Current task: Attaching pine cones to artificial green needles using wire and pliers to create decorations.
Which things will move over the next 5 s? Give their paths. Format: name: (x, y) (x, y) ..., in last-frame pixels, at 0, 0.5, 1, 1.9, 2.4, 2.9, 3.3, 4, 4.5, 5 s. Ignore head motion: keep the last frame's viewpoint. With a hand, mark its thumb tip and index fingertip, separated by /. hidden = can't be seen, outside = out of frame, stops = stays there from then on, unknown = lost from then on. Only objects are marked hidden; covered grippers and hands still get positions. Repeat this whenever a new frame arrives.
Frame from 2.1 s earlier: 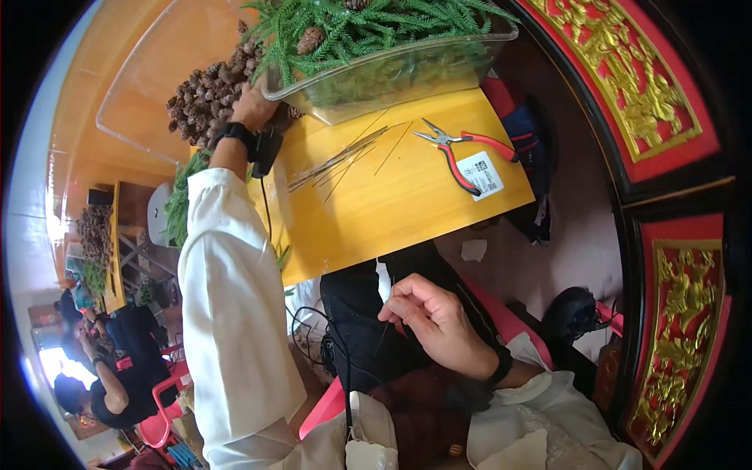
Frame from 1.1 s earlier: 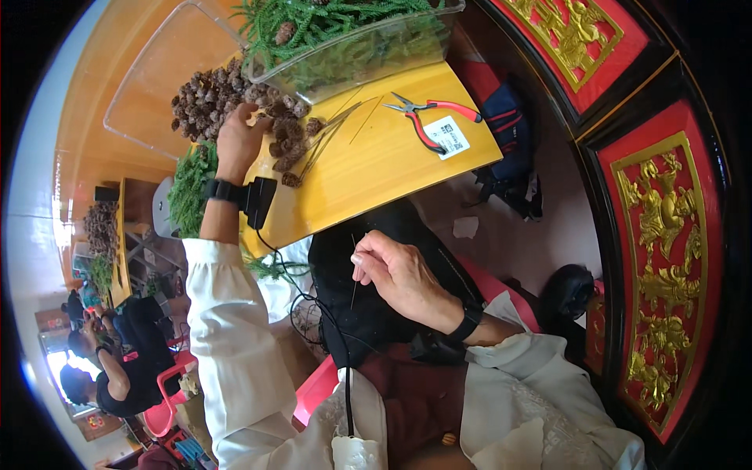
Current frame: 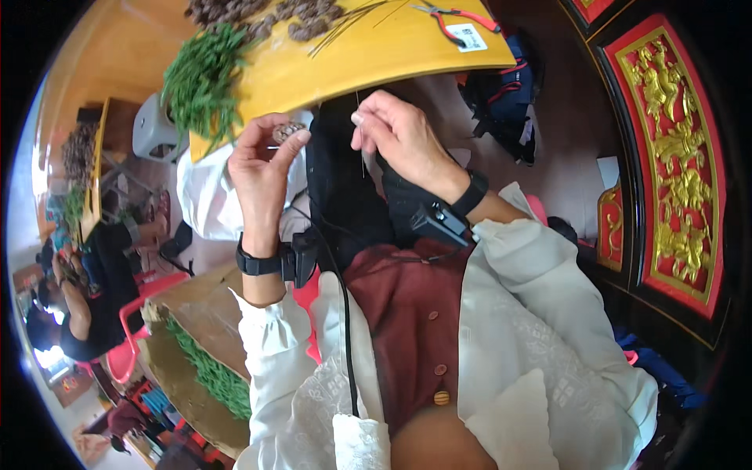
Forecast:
thin metal wire: (360, 132) (302, 186) (292, 211) (290, 220) (291, 216) (293, 218) (293, 215) (293, 209) (277, 218) (268, 218)
small brown pine cone: (288, 133) (263, 225) (260, 240) (266, 238) (266, 238) (271, 237) (275, 235) (275, 236) (249, 260) (244, 270)
left hand: (305, 134)/(288, 121) (290, 201)/(269, 174) (294, 206)/(269, 193) (299, 211)/(275, 196) (301, 210)/(278, 201) unknown
right hand: (359, 117)/(361, 124) (304, 175)/(308, 172) (300, 206)/(304, 199) (302, 219)/(306, 214) stops

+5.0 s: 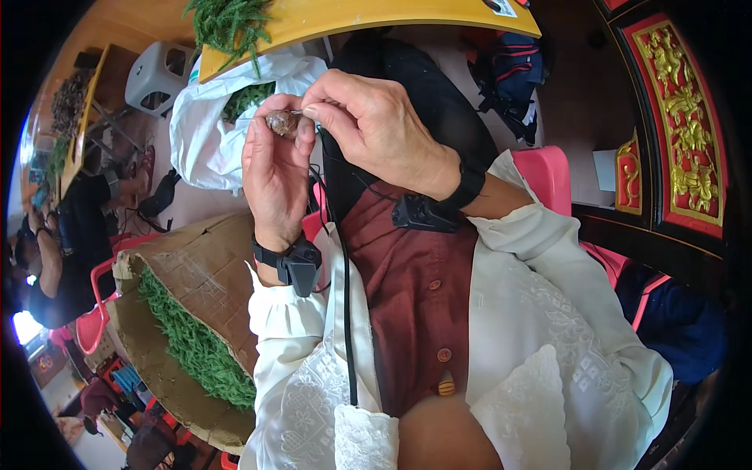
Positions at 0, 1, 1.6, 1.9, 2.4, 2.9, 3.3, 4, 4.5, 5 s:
thin metal wire: (297, 112) (294, 115) (292, 121) (300, 120) (309, 108) (305, 109) (310, 100) (311, 117) stops
small brown pine cone: (282, 122) (296, 122) (301, 138) (304, 138) (315, 129) (313, 128) (321, 122) (314, 127) (307, 136) (309, 136)
left hand: (251, 121)/(280, 97) (266, 121)/(301, 97) (273, 124)/(309, 114) (277, 124)/(304, 117) (302, 117)/(317, 111) (301, 119)/(294, 101) (308, 111)/(326, 113) (303, 118)/(312, 129) (303, 122)/(321, 133) (304, 124)/(323, 136)

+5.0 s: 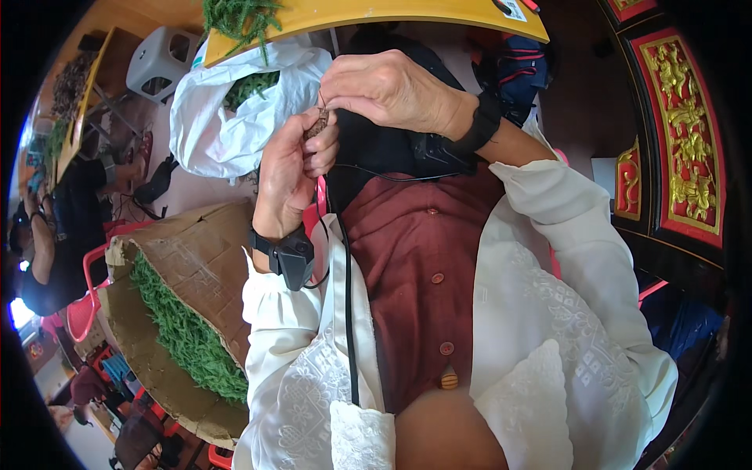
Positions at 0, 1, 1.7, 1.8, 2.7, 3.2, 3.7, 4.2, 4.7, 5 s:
thin metal wire: (322, 100) (332, 102) (323, 101) (323, 100) (311, 96) (324, 94) (393, 34) (434, 32) (436, 27) (436, 23)
small brown pine cone: (316, 123) (325, 115) (319, 125) (319, 125) (303, 101) (324, 107) (389, 62) (426, 49) (429, 44) (430, 43)
left hand: (312, 111)/(330, 124) (333, 113)/(326, 117) (311, 111)/(336, 124) (309, 111)/(334, 123) (295, 96)/(314, 110) (316, 96)/(330, 110) (411, 78)/outside unknown
right hand: (338, 102)/(331, 96) (343, 97)/(349, 94) (340, 104)/(327, 97) (338, 104)/(328, 98) (322, 94)/(316, 93) (330, 88)/(326, 97) (404, 42)/(394, 52) (441, 36)/(433, 39) (444, 31)/(436, 35) (445, 29)/(436, 34)

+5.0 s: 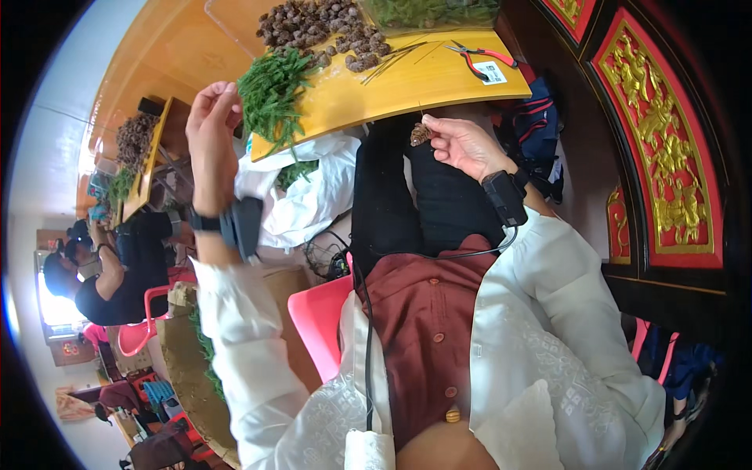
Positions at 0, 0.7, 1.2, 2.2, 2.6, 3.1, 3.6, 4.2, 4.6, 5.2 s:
thin metal wire: (422, 114) (423, 132) (419, 132) (415, 131) (413, 131) (416, 122) (369, 123) (375, 141) (373, 142) (372, 150)
small brown pine cone: (419, 134) (422, 154) (419, 156) (415, 154) (413, 156) (415, 146) (377, 155) (382, 168) (383, 170) (383, 176)
green needle sprig: hidden (269, 75) (269, 47) (308, 36) (276, 31) (261, 75) (325, 142) (329, 168) (313, 160) (314, 166)
pile of green needle sprigs: (274, 92) (274, 92) (277, 84) (306, 67) stops
left hand: (229, 85)/(229, 85) (260, 76)/(249, 73) (251, 42)/(246, 50) (295, 42)/(295, 33) (260, 42)/(261, 43) (283, 85)/(276, 83) (300, 166)/(293, 161) (303, 182)/(304, 175) (307, 181)/(296, 173) (291, 181)/(293, 177)
right hand: (429, 118)/(424, 123) (432, 137)/(426, 141) (428, 138)/(421, 143) (425, 135)/(419, 142) (422, 136)/(417, 146) (425, 131)/(421, 138) (380, 132)/(373, 134) (381, 146)/(377, 148) (382, 149)/(376, 151) (381, 155)/(376, 159)

